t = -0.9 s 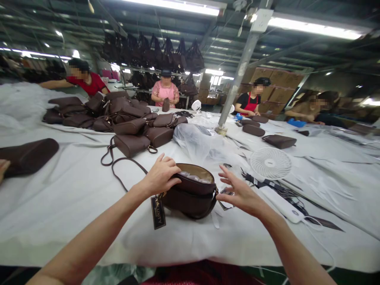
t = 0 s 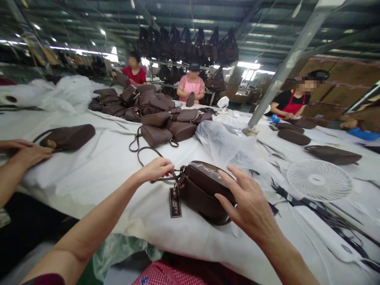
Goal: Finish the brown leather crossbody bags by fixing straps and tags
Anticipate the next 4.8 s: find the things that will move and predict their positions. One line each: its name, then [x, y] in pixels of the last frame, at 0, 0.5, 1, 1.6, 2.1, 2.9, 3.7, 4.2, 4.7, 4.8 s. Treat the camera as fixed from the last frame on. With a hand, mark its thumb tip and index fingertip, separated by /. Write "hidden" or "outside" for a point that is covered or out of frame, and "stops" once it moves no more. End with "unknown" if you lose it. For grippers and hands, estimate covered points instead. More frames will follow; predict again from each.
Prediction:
brown leather crossbody bag: [207, 192] [206, 195] [199, 189] [205, 194] [180, 198] [188, 168] [183, 157] [167, 226] [172, 191] [169, 191]
left hand: [176, 166]/[175, 174] [176, 160]/[181, 167] [204, 151]/[202, 154] [196, 154]/[196, 157] [164, 139]/[166, 146] [153, 99]/[147, 100] [164, 90]/[159, 88] [192, 127]/[184, 128] [214, 88]/[196, 101] [214, 90]/[198, 103]
right hand: [220, 191]/[218, 171] [208, 177]/[202, 175] [208, 118]/[196, 134] [262, 70]/[268, 64] [247, 81]/[247, 81] [327, 215]/[328, 211] unknown

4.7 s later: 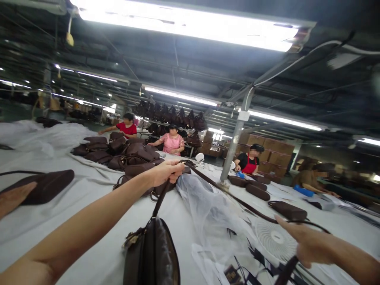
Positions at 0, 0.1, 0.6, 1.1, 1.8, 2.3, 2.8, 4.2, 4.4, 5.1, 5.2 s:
brown leather crossbody bag: [151, 256] [150, 255] [151, 256] [149, 261] [153, 262] [155, 265] [174, 256] [181, 249] [182, 248] [176, 255] [176, 254]
left hand: [189, 166]/[179, 170] [189, 166]/[180, 170] [171, 159]/[173, 166] [180, 166]/[178, 172] [188, 196]/[184, 192] [195, 180]/[192, 186] [186, 181]/[181, 184] [173, 190]/[169, 191] [175, 192]/[172, 193] [171, 190]/[172, 193] [170, 190]/[172, 193]
right hand: [296, 247]/[269, 220] [267, 237]/[249, 209] [182, 200]/[181, 204] [199, 208]/[199, 214] [200, 198]/[204, 202] [195, 199]/[190, 198] [203, 208]/[204, 213] [218, 224]/[218, 230] outside outside outside

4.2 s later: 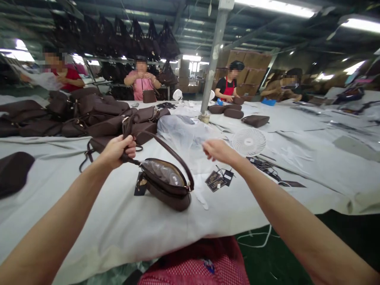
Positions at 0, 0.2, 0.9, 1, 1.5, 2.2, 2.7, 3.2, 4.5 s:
brown leather crossbody bag: [167, 185] [167, 184] [163, 191] [163, 191] [162, 194] [158, 199] [146, 203] [146, 190] [156, 200]
white paper wrapping strip: hidden hidden [201, 192] [200, 193] [205, 188] [177, 169] [153, 154] [154, 163] [155, 148]
left hand: [141, 139]/[137, 142] [144, 139]/[141, 142] [138, 140]/[140, 142] [137, 139]/[140, 142] [142, 139]/[141, 142] [143, 140]/[140, 144] [144, 146]/[145, 147] [149, 153]/[151, 130] [158, 153]/[160, 152]
right hand: [199, 152]/[200, 157] [199, 197]/[202, 193] [204, 201]/[207, 196] [201, 199]/[203, 196] [205, 186]/[206, 191] [181, 172]/[176, 169] [148, 152]/[150, 147] [146, 142]/[149, 143] [157, 146]/[160, 150]

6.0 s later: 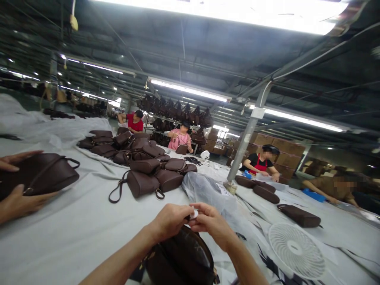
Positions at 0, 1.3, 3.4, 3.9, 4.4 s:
brown leather crossbody bag: [181, 260] [184, 267] [193, 272] [194, 270] [198, 277]
white paper wrapping strip: [194, 214] [197, 197] hidden hidden hidden
left hand: [185, 221]/[192, 218] [192, 208]/[196, 196] [184, 270]/[180, 280] [183, 276]/[180, 278] outside/[183, 271]
right hand: [193, 217]/[190, 207] [195, 220]/[197, 214] [199, 264]/[190, 269] unknown

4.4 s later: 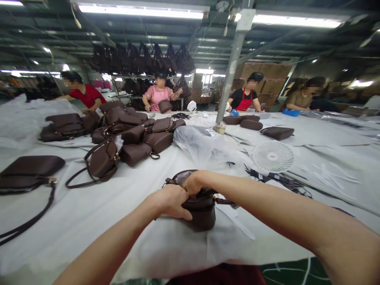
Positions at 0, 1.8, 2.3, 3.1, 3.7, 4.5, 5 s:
brown leather crossbody bag: [196, 204] [202, 205] [202, 204] [199, 207] [206, 206] [202, 207] [197, 205]
left hand: [189, 218]/[183, 206] [195, 221]/[193, 218] [198, 217]/[197, 213] [179, 170]/[184, 169] [200, 192]/[198, 197] [216, 201]/[217, 205] [207, 194]/[213, 199]
right hand: [193, 200]/[188, 202] [192, 198]/[191, 203] [236, 203]/[230, 201] [202, 182]/[196, 172] [220, 208]/[220, 202] [215, 213]/[222, 192] [208, 206]/[210, 191]

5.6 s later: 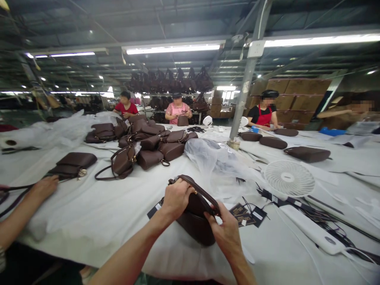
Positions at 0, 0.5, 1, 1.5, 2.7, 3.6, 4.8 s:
brown leather crossbody bag: [195, 215] [210, 226] [202, 221] [204, 211] [192, 215] [196, 203] [199, 203]
left hand: [191, 187]/[192, 190] [202, 199]/[200, 204] [198, 201]/[201, 206] [190, 196]/[190, 204] [190, 217]/[196, 205] [202, 221]/[202, 208] [202, 213]/[201, 209]
right hand: [207, 212]/[209, 211] [231, 226]/[234, 223] [210, 217]/[207, 200] [226, 205]/[225, 204] [196, 198]/[199, 208] [200, 194]/[199, 199] [205, 207]/[204, 206]

